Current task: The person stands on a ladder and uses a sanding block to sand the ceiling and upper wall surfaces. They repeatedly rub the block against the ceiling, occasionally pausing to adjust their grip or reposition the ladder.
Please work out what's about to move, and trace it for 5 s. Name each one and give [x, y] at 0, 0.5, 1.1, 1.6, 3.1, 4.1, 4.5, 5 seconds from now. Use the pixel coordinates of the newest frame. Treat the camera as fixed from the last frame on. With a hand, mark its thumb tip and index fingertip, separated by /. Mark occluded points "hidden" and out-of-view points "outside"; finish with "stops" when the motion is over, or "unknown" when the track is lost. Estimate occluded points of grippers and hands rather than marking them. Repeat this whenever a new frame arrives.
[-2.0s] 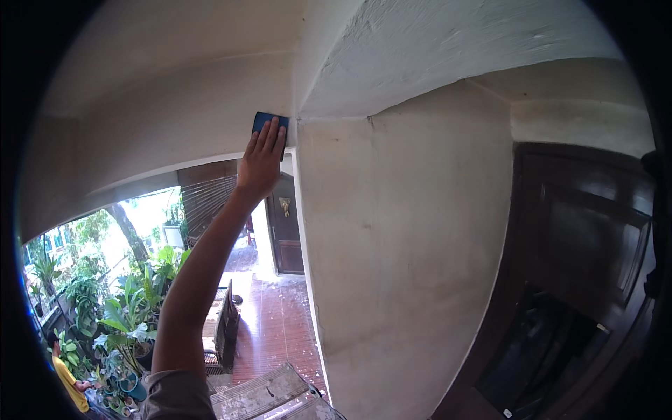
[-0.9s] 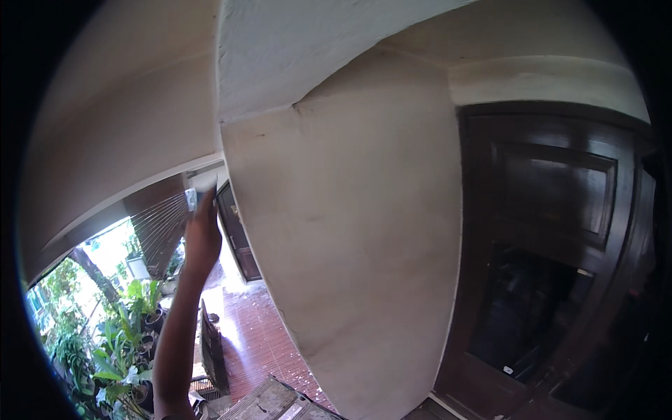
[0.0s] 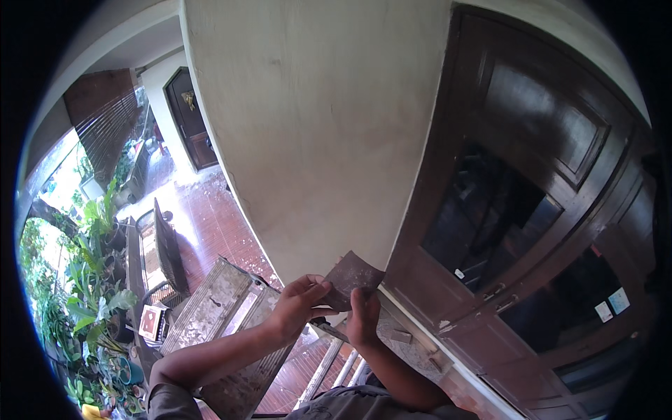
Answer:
blue and brown sanding pad: [350, 280] [370, 328] [332, 271] [127, 28] [243, 198] [260, 285] [132, 177] [149, 15]
left hand: [323, 282]/[326, 284] [358, 324]/[360, 316] [340, 298]/[328, 260] [131, 60]/[138, 20] [216, 177]/[236, 177] [248, 306]/[257, 270] [137, 173]/[138, 150] [142, 36]/[159, 7]
right hand: [354, 290]/[345, 279] [378, 326]/[376, 319] [339, 264]/[322, 272] [286, 303]/[283, 294] [312, 304]/[301, 285] [274, 288]/[274, 280] [261, 288]/[263, 273] [255, 338]/[247, 317]

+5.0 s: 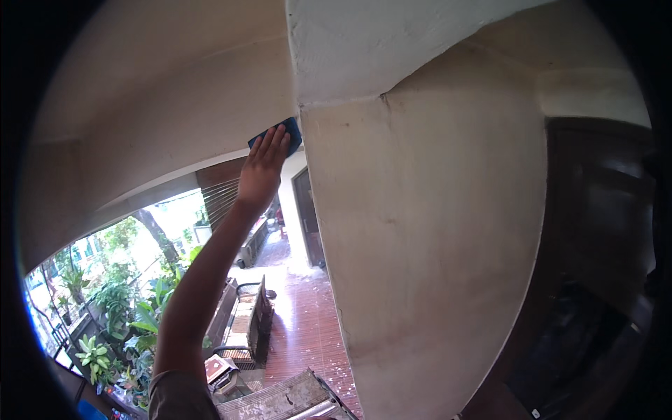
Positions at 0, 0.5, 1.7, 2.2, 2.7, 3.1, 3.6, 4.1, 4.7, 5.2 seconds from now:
blue and brown sanding pad: [276, 140] [252, 114] [270, 127] [273, 120] [266, 95] [264, 78] [266, 82] [257, 66] [246, 67] [252, 72]
left hand: [270, 158]/[285, 134] [256, 138]/[261, 113] [274, 141]/[277, 117] [276, 133]/[280, 107] [271, 116]/[273, 88] [273, 99]/[272, 74] [271, 94]/[270, 71] [266, 82]/[265, 60] [260, 80]/[260, 61] [260, 87]/[261, 65]
right hand: outside/[312, 419] outside outside outside outside outside outside outside outside outside

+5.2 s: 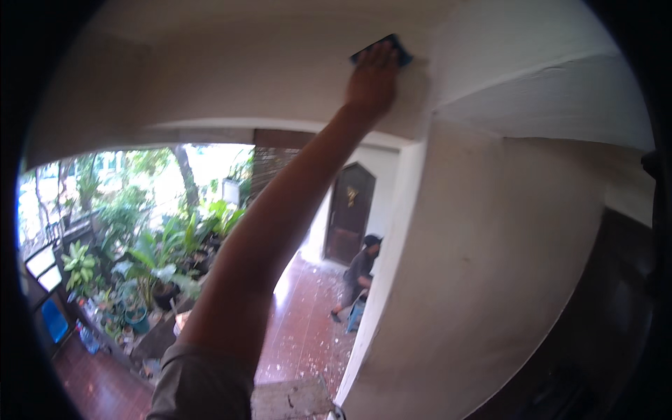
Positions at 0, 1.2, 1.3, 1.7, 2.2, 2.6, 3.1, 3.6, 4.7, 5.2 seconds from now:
blue and brown sanding pad: [381, 56] [296, 331] [301, 331] [294, 335] [296, 336] [293, 336] [302, 338] [301, 337] [375, 115] [394, 88]
left hand: [384, 74]/[392, 52] [293, 344]/[296, 341] [297, 345]/[300, 342] [290, 346]/[297, 340] [292, 339]/[292, 340] [291, 337]/[292, 338] [296, 346]/[300, 343] [297, 339]/[298, 340] [373, 138]/[388, 119] [389, 112]/[406, 92]

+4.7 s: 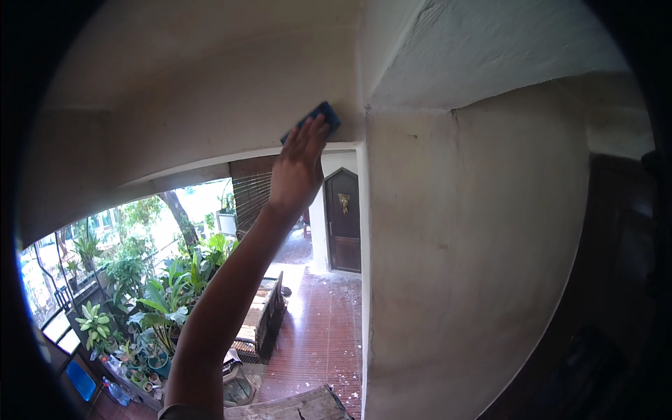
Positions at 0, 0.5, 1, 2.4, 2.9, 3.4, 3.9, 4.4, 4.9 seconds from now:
blue and brown sanding pad: [312, 126] [324, 94] [328, 112] [316, 65] [322, 67] [320, 62] [323, 51] [327, 98] [321, 92]
left hand: [315, 149]/[325, 126] [326, 119]/[337, 93] [324, 126]/[340, 101] [326, 86]/[330, 63] [333, 79]/[335, 59] [330, 75]/[337, 55] [336, 68]/[335, 51] [333, 110]/[341, 89] [331, 122]/[338, 92]

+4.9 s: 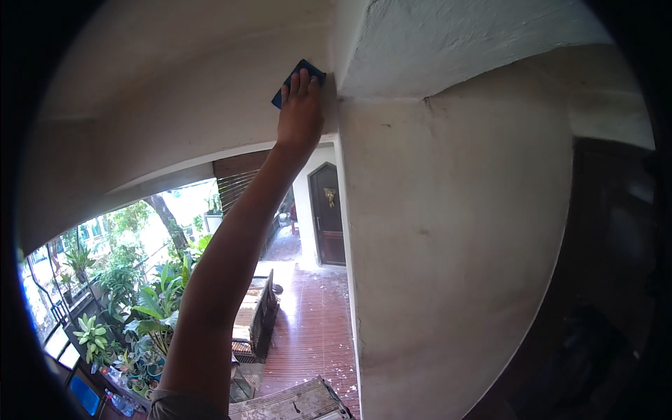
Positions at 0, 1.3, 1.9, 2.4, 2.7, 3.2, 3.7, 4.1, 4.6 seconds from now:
blue and brown sanding pad: [298, 85] [293, 99] [289, 383] outside outside [295, 419] [290, 405] outside [299, 388]
left hand: [309, 113]/[314, 84] [295, 128]/[306, 96] [275, 379]/[277, 371] outside outside outside outside outside outside
right hand: outside outside/[356, 418] outside outside outside/[373, 412] outside [293, 402]/[288, 399] outside/[274, 414] [298, 388]/[295, 375]

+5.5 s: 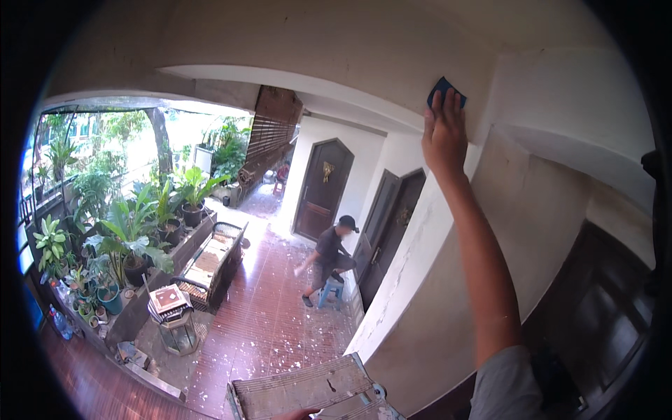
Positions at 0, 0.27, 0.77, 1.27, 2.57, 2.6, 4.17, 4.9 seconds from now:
blue and brown sanding pad: [446, 98] [443, 98] [446, 86] [441, 100] [445, 60] [444, 58] [424, 54] [415, 30]
left hand: outside/[319, 410] [349, 376]/[336, 367] [350, 345]/[334, 351] [352, 352]/[334, 355] [346, 356]/[329, 361] [345, 356]/[329, 361] [329, 363]/[326, 364] [329, 358]/[327, 359]
right hand: [428, 104]/[438, 89] [427, 104]/[437, 88] [427, 103]/[436, 88] [423, 102]/[435, 87] [423, 70]/[431, 57] [422, 70]/[431, 55] [403, 59]/[411, 42] [387, 42]/[401, 28]

